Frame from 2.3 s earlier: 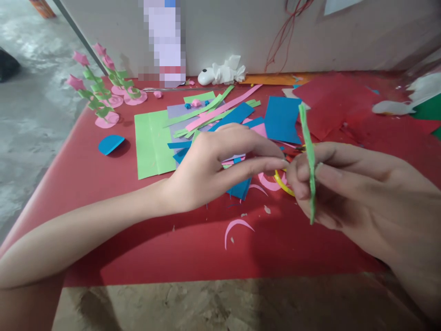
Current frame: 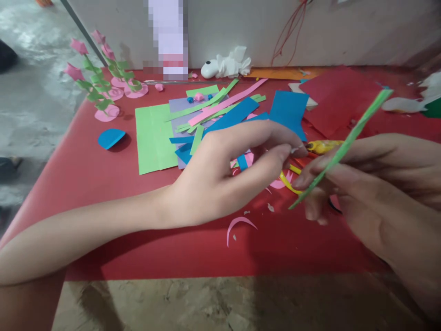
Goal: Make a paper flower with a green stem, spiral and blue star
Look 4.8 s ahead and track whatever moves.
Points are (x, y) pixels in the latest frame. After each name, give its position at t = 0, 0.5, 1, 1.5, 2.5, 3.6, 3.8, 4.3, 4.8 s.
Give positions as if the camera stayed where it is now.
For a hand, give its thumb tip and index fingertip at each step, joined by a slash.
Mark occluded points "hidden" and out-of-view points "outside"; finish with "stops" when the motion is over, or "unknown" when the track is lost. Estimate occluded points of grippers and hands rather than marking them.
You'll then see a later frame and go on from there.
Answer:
rolled green paper stem: (339, 154) (317, 165) (314, 166) (308, 169) (306, 171) (347, 141) (342, 144) (331, 148) (333, 136)
left hand: (294, 151)/(302, 168) (309, 174)/(302, 178) (288, 169)/(283, 180) (297, 172)/(296, 179) (322, 165)/(302, 175) (269, 167)/(285, 166) (297, 169)/(303, 178) (297, 181)/(301, 192) (278, 166)/(278, 179)
right hand: (317, 171)/(310, 170) (302, 179)/(301, 186) (297, 179)/(294, 181) (294, 181)/(301, 190) (302, 182)/(289, 182) (325, 151)/(321, 156) (312, 156)/(308, 164) (308, 163)/(305, 172) (291, 173)/(288, 164)

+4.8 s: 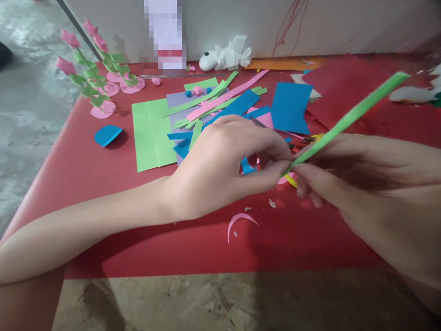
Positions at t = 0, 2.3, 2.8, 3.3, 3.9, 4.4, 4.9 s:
rolled green paper stem: (341, 126) (346, 146) (345, 178) (350, 157) (348, 144) (341, 175) (335, 152)
left hand: (280, 160)/(280, 174) (294, 160)/(288, 176) (278, 160)/(274, 173) (297, 159)/(313, 163) (297, 168)/(290, 180) (275, 164)/(271, 177) (292, 165)/(291, 187)

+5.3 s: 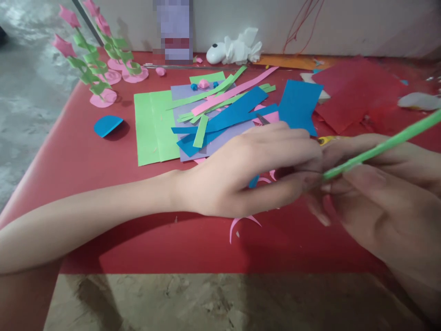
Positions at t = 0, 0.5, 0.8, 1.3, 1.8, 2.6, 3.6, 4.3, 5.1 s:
rolled green paper stem: (378, 150) (380, 146) (369, 240) (321, 184) (310, 189) (302, 185) (311, 194) (317, 196) (320, 190)
left hand: (314, 173)/(302, 197) (306, 165)/(298, 172) (297, 164)/(276, 166) (284, 158)/(297, 150) (294, 180)/(284, 206) (277, 185)/(257, 204) (274, 194)/(266, 215) (280, 197)/(276, 218) (292, 186)/(266, 206)
right hand: (336, 167)/(314, 167) (320, 171)/(308, 175) (299, 172)/(301, 193) (311, 182)/(312, 194) (309, 192)/(302, 198) (307, 191)/(307, 202) (306, 198)/(302, 220) (304, 196)/(311, 214) (304, 189)/(320, 223)

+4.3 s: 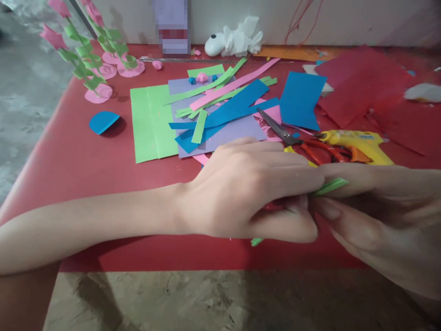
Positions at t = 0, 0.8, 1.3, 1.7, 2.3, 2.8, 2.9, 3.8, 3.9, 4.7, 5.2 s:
rolled green paper stem: (321, 191) (324, 186) (332, 193) (326, 198) (319, 205) (328, 193) (329, 192) (354, 163) (353, 163) (290, 179) (263, 196)
left hand: (282, 193)/(277, 215) (295, 182)/(267, 203) (297, 182)/(265, 201) (281, 142)/(266, 173) (302, 182)/(304, 216) (269, 184)/(277, 204) (270, 185)/(279, 205) (317, 178)/(316, 188) (317, 180)/(321, 185) (281, 187)/(268, 204) (255, 203)/(254, 209)
right hand: (307, 192)/(314, 210) (307, 185)/(324, 219) unknown

